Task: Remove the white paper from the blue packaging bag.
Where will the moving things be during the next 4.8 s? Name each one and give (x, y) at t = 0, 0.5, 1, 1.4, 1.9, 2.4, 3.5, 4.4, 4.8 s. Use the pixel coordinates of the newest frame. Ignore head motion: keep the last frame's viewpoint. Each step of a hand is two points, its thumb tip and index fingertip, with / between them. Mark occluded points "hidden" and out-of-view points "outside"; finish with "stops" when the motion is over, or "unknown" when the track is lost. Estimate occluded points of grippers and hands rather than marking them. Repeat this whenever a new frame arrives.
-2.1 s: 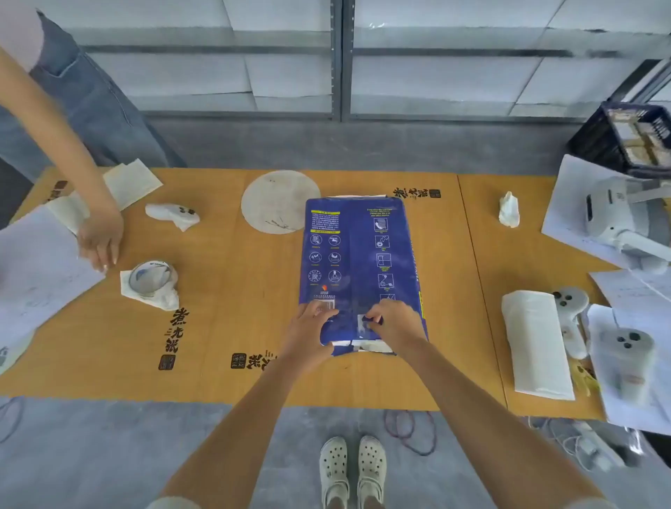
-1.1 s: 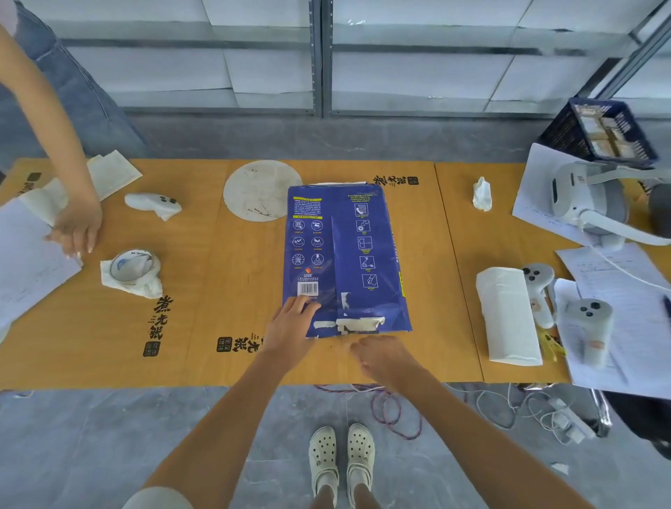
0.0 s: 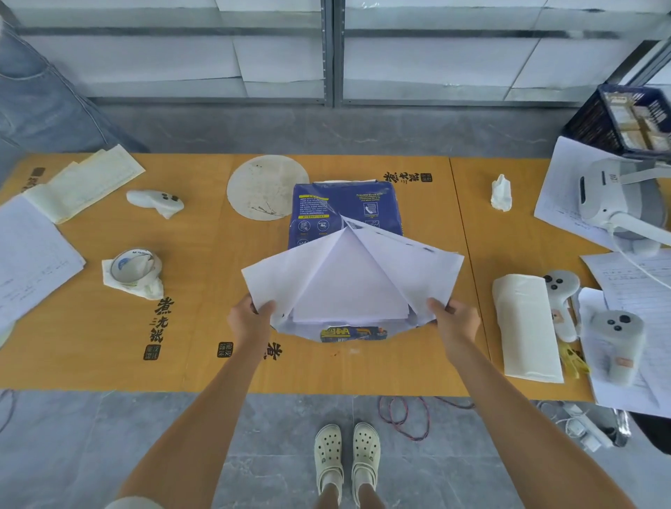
stack of white paper: (349, 281) (349, 281) (349, 282) (348, 282) (348, 281) (349, 281) (350, 321) (355, 378) (361, 471)
left hand: (271, 305)/(266, 310) (277, 301)/(264, 290) (285, 310)/(297, 307) (290, 315)/(296, 318) (296, 317)/(292, 312) (294, 318)/(289, 313) (300, 371)/(293, 348) (307, 438)/(295, 379) outside/(283, 487)
right hand: (429, 302)/(431, 317) (418, 301)/(429, 304) (415, 307)/(411, 306) (411, 310)/(412, 325) (408, 308)/(415, 315) (407, 308)/(408, 315) (407, 367)/(414, 350) (410, 431)/(408, 390) outside/(427, 472)

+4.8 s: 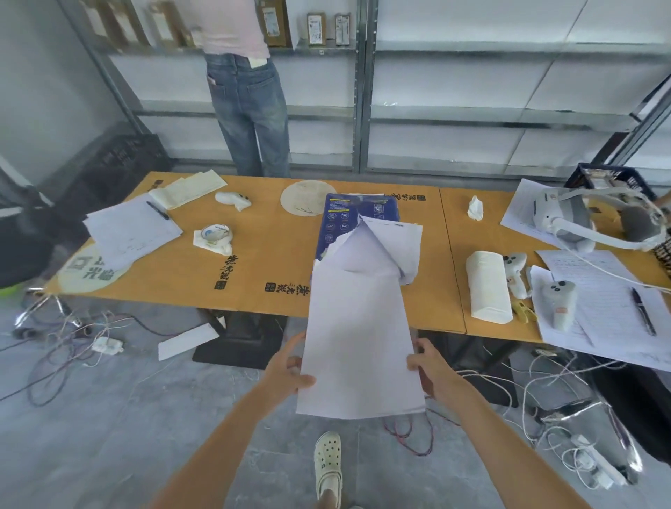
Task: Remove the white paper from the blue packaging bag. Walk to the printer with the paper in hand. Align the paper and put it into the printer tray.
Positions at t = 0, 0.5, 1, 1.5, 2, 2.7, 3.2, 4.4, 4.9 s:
stack of white paper: (359, 336) (226, 337) outside outside outside hidden hidden hidden hidden
left hand: (314, 382)/(308, 336) (170, 391)/(161, 362) outside outside unknown
right hand: (402, 368)/(404, 347) (275, 337)/(275, 297) outside outside outside unknown

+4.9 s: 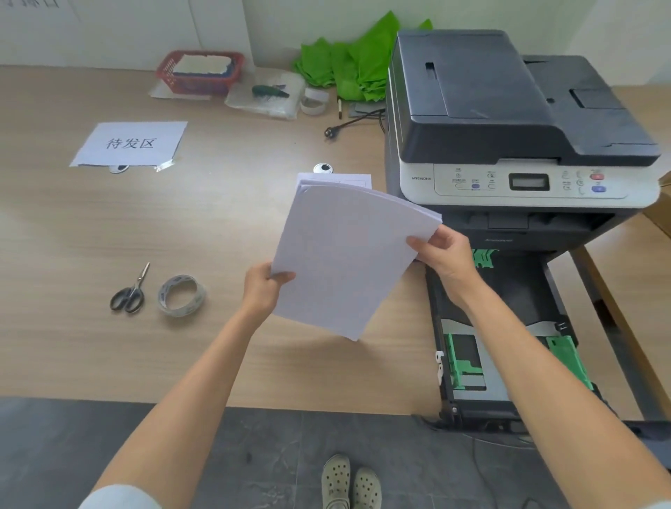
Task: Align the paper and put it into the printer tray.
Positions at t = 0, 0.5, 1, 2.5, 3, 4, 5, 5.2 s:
stack of white paper: (346, 258) (339, 279) (338, 271) (383, 254) (501, 305) (516, 349) (504, 321) (504, 323)
left hand: (291, 276)/(293, 275) (290, 266)/(289, 269) (270, 259)/(274, 250) (323, 246)/(302, 220) (442, 294)/(442, 263) (477, 330)/(460, 298) (467, 312)/(443, 282) (464, 313)/(445, 280)
right hand: (408, 240)/(408, 226) (381, 250)/(385, 256) (402, 256)/(400, 248) (432, 257)/(429, 260) (542, 303)/(547, 288) (562, 339)/(558, 316) (546, 321)/(544, 296) (546, 320)/(544, 296)

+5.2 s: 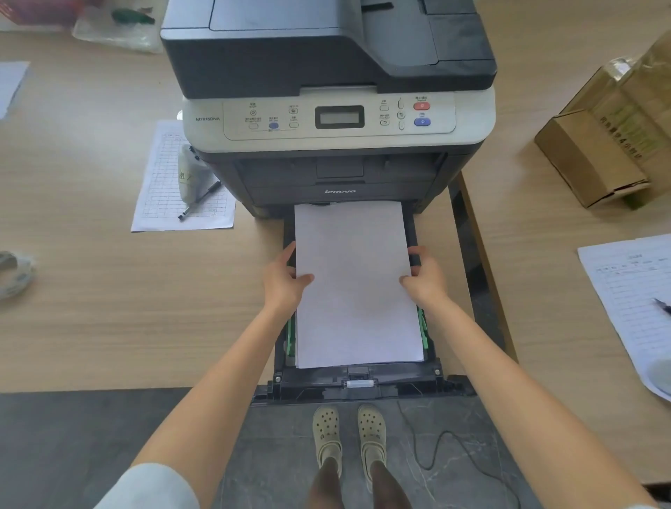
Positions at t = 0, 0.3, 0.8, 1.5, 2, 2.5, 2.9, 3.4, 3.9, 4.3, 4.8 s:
stack of white paper: (355, 283) (355, 282) (355, 282) (352, 285) (350, 287) (348, 288) (354, 291) (354, 291) (353, 291) (354, 298) (354, 298)
left hand: (309, 276)/(293, 240) (308, 277)/(292, 242) (306, 275)/(290, 243) (296, 281)/(294, 246) (299, 281)/(289, 246) (292, 274)/(284, 242) (305, 280)/(292, 247) (305, 282)/(293, 248) (289, 286)/(303, 273) (282, 317)/(294, 290) (283, 337)/(292, 329)
right hand: (401, 278)/(404, 251) (405, 279)/(404, 258) (408, 278)/(405, 268) (404, 284)/(401, 280) (401, 283)/(394, 275) (398, 280)/(401, 264) (405, 284)/(401, 277) (407, 287)/(407, 286) (416, 296)/(410, 285) (419, 318)/(420, 302) (416, 329)/(418, 329)

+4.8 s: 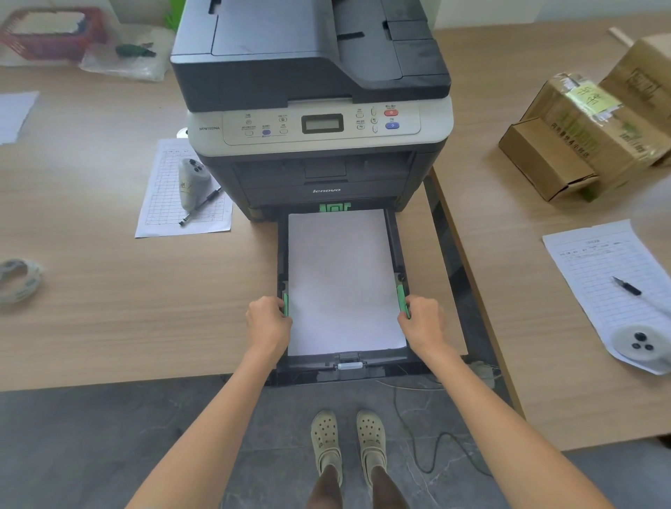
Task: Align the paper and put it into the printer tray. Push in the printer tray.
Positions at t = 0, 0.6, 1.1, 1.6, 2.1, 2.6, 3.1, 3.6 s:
black printer paper tray: (344, 294) (344, 294) (344, 294) (344, 299) (345, 304) (340, 281) (333, 257) (330, 230)
left hand: (279, 323)/(287, 314) (282, 321)/(290, 314) (267, 317)/(271, 299) (222, 391)/(235, 358) (285, 388)/(237, 375) (281, 353)/(250, 348) (268, 309)/(246, 300) (261, 250)/(254, 249)
right hand: (401, 312)/(403, 312) (402, 309)/(405, 311) (424, 303)/(421, 298) (456, 389)/(450, 368) (402, 376)/(439, 367) (399, 338)/(430, 331) (399, 304)/(415, 300) (383, 241)/(404, 235)

